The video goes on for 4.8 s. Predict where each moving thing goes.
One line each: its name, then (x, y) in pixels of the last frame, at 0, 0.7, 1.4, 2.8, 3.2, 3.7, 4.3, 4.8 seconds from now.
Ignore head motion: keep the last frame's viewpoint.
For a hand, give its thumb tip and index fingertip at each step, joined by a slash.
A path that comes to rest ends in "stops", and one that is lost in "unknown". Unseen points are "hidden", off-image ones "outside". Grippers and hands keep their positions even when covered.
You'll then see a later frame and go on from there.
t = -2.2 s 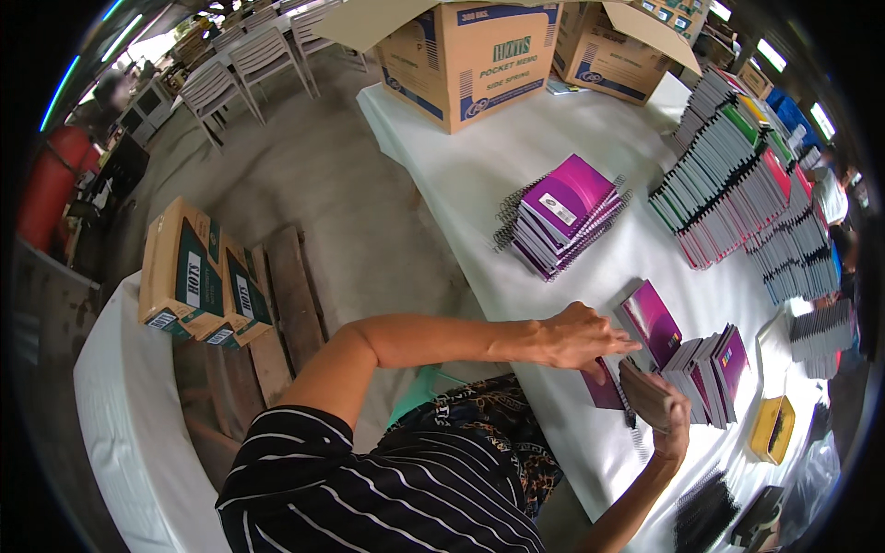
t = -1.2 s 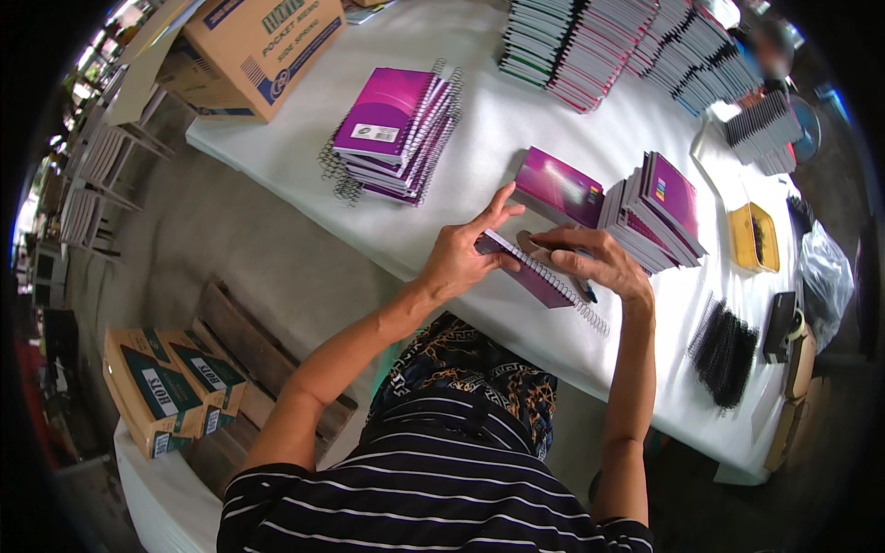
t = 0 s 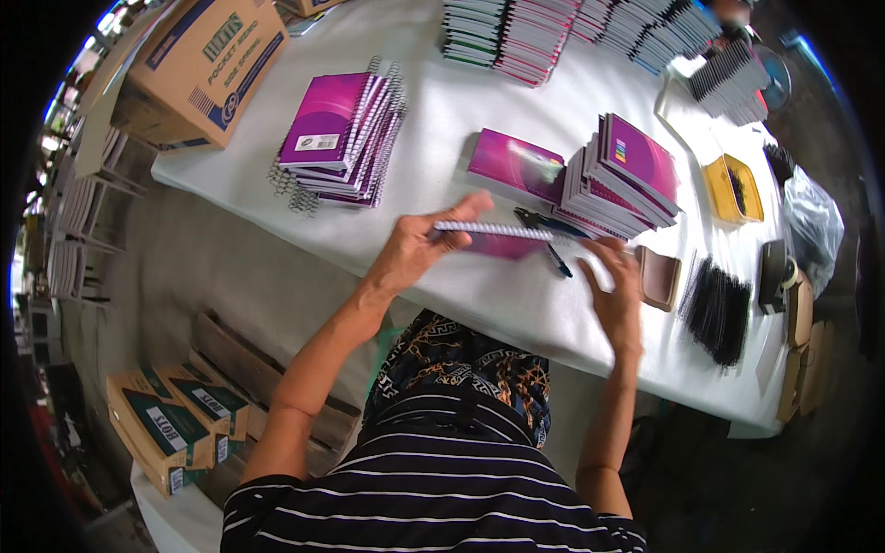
purple spiral notebook: (495, 241) (476, 205) (361, 102) (331, 122) stops
purple spiral notebook: (517, 162) (517, 162) (517, 162) (512, 163) (493, 132) (503, 246) (509, 263) (507, 262)
blue-handled cutting pliers: (545, 229) (493, 267) (538, 232) stops
black spiral coil: hidden hidden hidden hidden hidden hidden (708, 248) (587, 273)
left hand: (472, 242)/(482, 196) (462, 243)/(473, 191) (364, 147)/(360, 64) (311, 71)/(274, 36) (446, 190)/(381, 106) (511, 261)/(529, 226) (526, 275)/(553, 237) (529, 276)/(547, 237)
right hand: (580, 267)/(591, 239) (491, 293)/(492, 258) (528, 234)/(536, 198) (502, 157)/(510, 140) (499, 124)/(517, 110) (624, 259)/(627, 252) (704, 269)/(707, 253) (569, 276)/(572, 260)

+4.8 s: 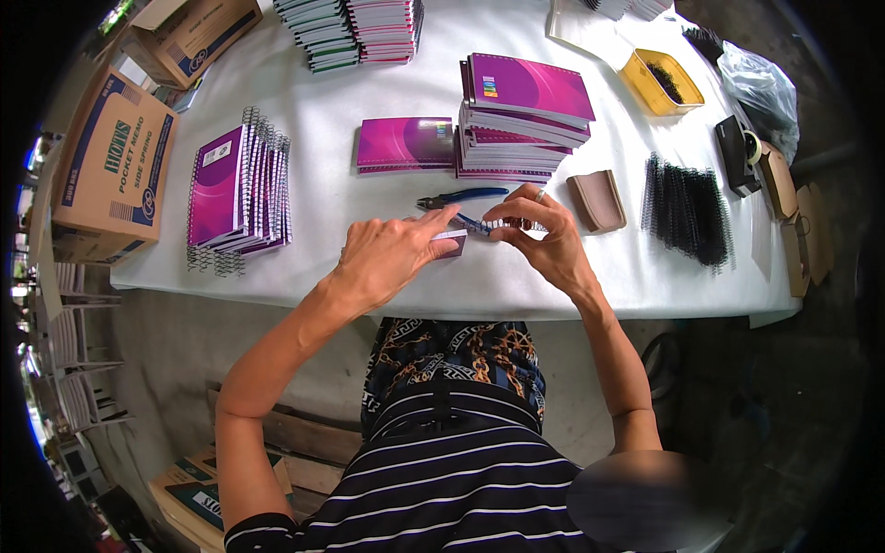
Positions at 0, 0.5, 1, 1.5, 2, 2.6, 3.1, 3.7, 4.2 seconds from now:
purple spiral notebook: (431, 245) (428, 246) (420, 282) (419, 283) (418, 259) (415, 265) (404, 263) (413, 259) (413, 261)
brown curved pad: (596, 202) (596, 202) (596, 202) (477, 273) (469, 242) (472, 251) (439, 245) (440, 234) (398, 245)
black spiral coil: (509, 225) (489, 236) (518, 295) (512, 285) (505, 262) (480, 275) (450, 271) (445, 261) (428, 263)
left hand: (449, 251)/(456, 205) (446, 256)/(454, 206) (441, 289)/(473, 257) (414, 293)/(442, 225) (419, 276)/(431, 221) (405, 271)/(412, 208) (398, 267)/(357, 177) (391, 258)/(369, 193) (387, 260)/(364, 191)
right hand: (491, 236)/(486, 220) (490, 248)/(489, 233) (524, 267)/(512, 252) (518, 281)/(491, 254) (501, 260)/(474, 236) (492, 256)/(457, 242) (467, 239)/(450, 230) (444, 241)/(432, 232) (423, 247)/(412, 231)

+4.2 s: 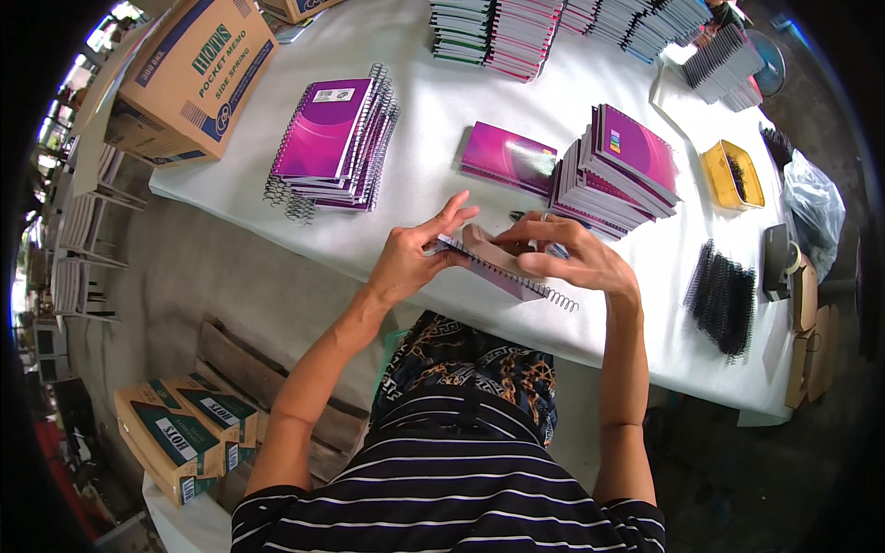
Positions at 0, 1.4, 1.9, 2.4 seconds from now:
purple spiral notebook: (489, 270) (465, 211) (465, 215) (319, 111)
brown curved pad: (501, 253) (645, 272) stops
blue-handled cutting pliers: (531, 220) (513, 284) (486, 288) (544, 229)
black spiral coil: (514, 278) (479, 220) (479, 221) (350, 101)
left hand: (463, 260)/(467, 189) (467, 253)/(462, 203) (451, 250)/(465, 201) (356, 167)/(343, 101)
right hand: (521, 262)/(503, 243) (501, 300)/(508, 267) (493, 283)/(481, 277) (540, 242)/(549, 220)

